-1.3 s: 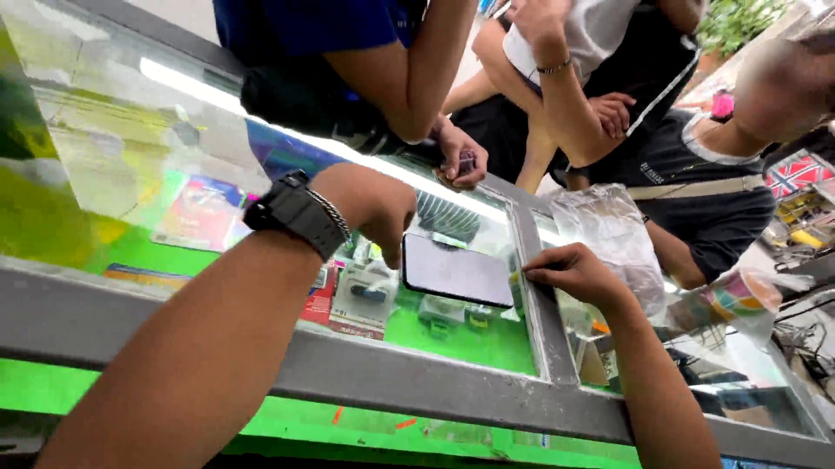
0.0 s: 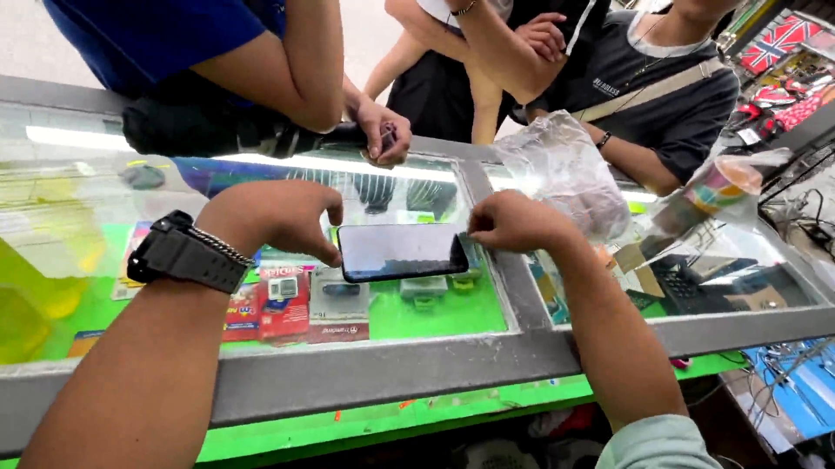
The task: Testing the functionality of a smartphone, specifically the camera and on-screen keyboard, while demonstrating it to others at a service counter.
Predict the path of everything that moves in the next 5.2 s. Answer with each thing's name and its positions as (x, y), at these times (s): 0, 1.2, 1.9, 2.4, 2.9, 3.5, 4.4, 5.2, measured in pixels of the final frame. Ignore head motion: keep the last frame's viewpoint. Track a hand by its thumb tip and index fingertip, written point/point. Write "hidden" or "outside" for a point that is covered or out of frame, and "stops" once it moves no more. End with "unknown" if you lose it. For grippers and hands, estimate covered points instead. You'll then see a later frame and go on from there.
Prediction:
black smartphone: (403, 251) (403, 251) (403, 251) (403, 251) (403, 251) (403, 251) (382, 258) (390, 264)
left hand: (339, 262)/(338, 225) (333, 225)/(348, 215) (380, 252)/(393, 244) (280, 231)/(261, 195) (300, 254)/(296, 217) (303, 266)/(309, 222) (310, 262)/(313, 224) (321, 271)/(309, 234)
right hand: (472, 236)/(473, 243) (462, 241)/(463, 247) (464, 244)/(466, 247) (463, 244)/(464, 249) (464, 245)/(470, 245) (457, 265)/(464, 267) (485, 276)/(464, 281) (463, 306)/(429, 212)

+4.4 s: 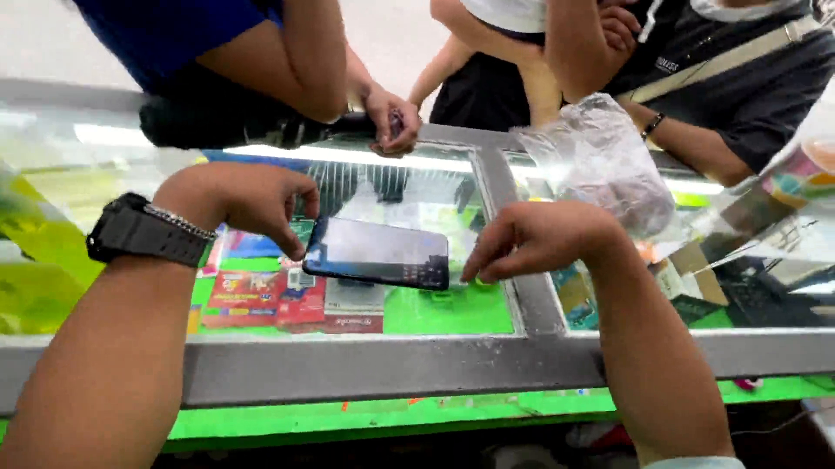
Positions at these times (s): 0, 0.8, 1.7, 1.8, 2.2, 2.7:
black smartphone: (377, 254) (385, 261) (397, 240) (398, 239) (396, 239) (388, 238)
left hand: (300, 259)/(309, 220) (307, 268)/(301, 231) (330, 285)/(343, 212) (331, 282)/(341, 211) (331, 281)/(339, 214) (330, 280)/(336, 215)
right hand: (479, 275)/(458, 280) (458, 306)/(426, 206) (450, 279)/(436, 205) (449, 278)/(435, 205) (446, 274)/(430, 203) (446, 266)/(429, 189)

